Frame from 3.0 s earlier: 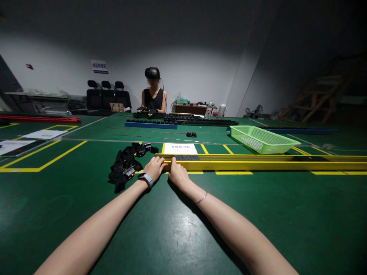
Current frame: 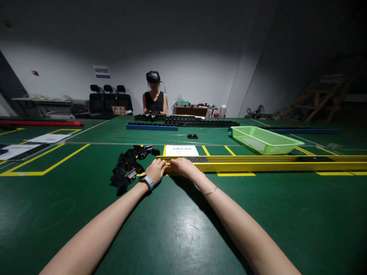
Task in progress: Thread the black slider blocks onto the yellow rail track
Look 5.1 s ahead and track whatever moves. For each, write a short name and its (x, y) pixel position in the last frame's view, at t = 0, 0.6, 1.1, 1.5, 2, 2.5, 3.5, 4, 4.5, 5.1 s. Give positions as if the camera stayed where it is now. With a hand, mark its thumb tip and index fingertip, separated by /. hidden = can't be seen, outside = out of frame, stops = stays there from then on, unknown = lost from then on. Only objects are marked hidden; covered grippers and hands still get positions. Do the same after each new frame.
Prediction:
pair of black slider blocks: (197, 160) (200, 160) (203, 160) (204, 159) (204, 159) (209, 160) (217, 159) (223, 159) (228, 159) (233, 159)
right hand: (171, 166)/(172, 166) (172, 167)/(178, 165) (174, 168)/(180, 165) (174, 167)/(181, 166) (175, 166)/(181, 165) (178, 165)/(187, 164) (194, 161)/(196, 166) (200, 161)/(202, 166) (205, 161)/(208, 166) (210, 162)/(213, 166)

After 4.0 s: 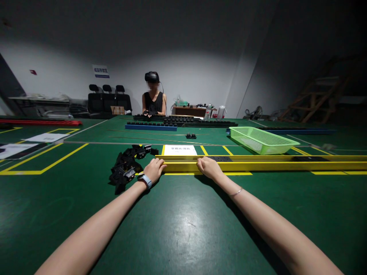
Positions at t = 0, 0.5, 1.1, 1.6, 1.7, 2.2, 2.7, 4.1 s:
pair of black slider blocks: (221, 159) (226, 159) (230, 159) (237, 159) (237, 158) (241, 159) (246, 159) (271, 159)
right hand: (198, 161)/(200, 166) (203, 161)/(206, 166) (208, 161)/(211, 166) (215, 161)/(217, 165) (216, 161)/(218, 165) (219, 160)/(222, 165) (224, 160)/(227, 165) (250, 159)/(252, 165)

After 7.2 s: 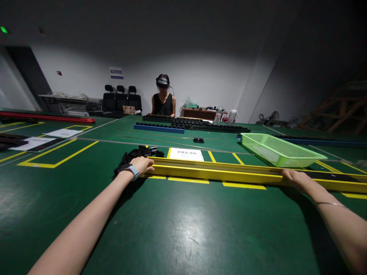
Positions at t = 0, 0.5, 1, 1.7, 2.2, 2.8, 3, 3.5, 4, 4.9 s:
long yellow rail track: (258, 175) (258, 174) (264, 176) (276, 180) (286, 178) stops
pair of black slider blocks: hidden (320, 176) (301, 174) hidden hidden hidden hidden hidden hidden hidden
black slider block: (159, 154) (159, 154) (159, 154) (159, 154) (161, 155) (163, 158) (164, 159) (171, 161) (171, 163) (173, 163)
left hand: (154, 169)/(150, 169) (155, 168)/(150, 169) (165, 170)/(161, 170) (187, 169)/(185, 167) (167, 160)/(165, 150) (166, 162)/(165, 156) (166, 163)/(167, 157) (175, 165)/(173, 158) stops

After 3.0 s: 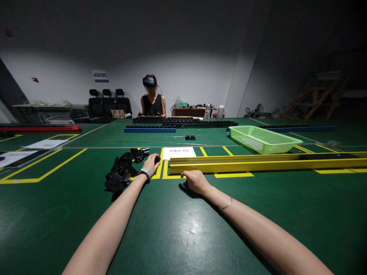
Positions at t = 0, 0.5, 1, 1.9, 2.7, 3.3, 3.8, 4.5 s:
black slider block: (157, 159) (163, 160) (164, 162) (166, 162) (167, 161) (167, 161) (167, 161) (171, 161)
left hand: (160, 163)/(159, 157) (167, 163)/(165, 157) (167, 167)/(165, 158) stops
right hand: (189, 177)/(182, 177) (192, 176)/(186, 177) (190, 176)/(185, 180) (187, 173)/(182, 165) stops

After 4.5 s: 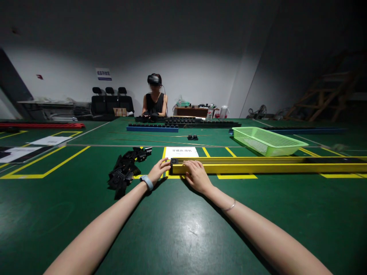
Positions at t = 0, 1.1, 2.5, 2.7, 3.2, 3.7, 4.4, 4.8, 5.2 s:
black slider block: (174, 161) (178, 161) (187, 161) (187, 161) (188, 161) (189, 160) (191, 160) stops
black slider block: hidden (142, 157) (142, 157) (143, 157) (150, 157) (155, 159) stops
left hand: (171, 167)/(170, 158) (172, 168)/(172, 159) (154, 161)/(151, 154) (155, 163)/(151, 155) (153, 162)/(150, 153) (155, 162)/(157, 156) (155, 165)/(154, 152) (157, 166)/(156, 156) (158, 166)/(156, 156)

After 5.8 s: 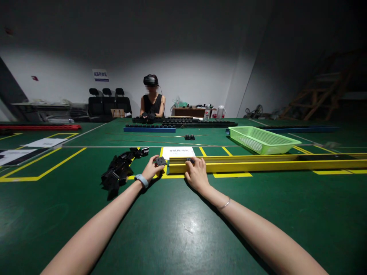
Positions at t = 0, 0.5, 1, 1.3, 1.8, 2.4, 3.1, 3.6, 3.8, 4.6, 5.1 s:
black slider block: (161, 161) (164, 162) (165, 162) (166, 162) (168, 161) (173, 161) (181, 160) (183, 160) (183, 160) (185, 160) (189, 159)
left hand: (164, 166)/(161, 155) (166, 167)/(163, 157) (166, 166)/(164, 157) (166, 166)/(164, 157) (166, 166)/(164, 156) (168, 168)/(168, 159) (165, 169)/(168, 162) stops
right hand: (187, 171)/(186, 163) (189, 170)/(188, 163) (190, 169)/(190, 163) (190, 170)/(190, 163) (189, 170)/(188, 163) (185, 175)/(178, 169) (186, 175)/(177, 165) (187, 173)/(179, 162) (187, 173)/(180, 162) (188, 172)/(182, 163) (188, 170)/(185, 163)

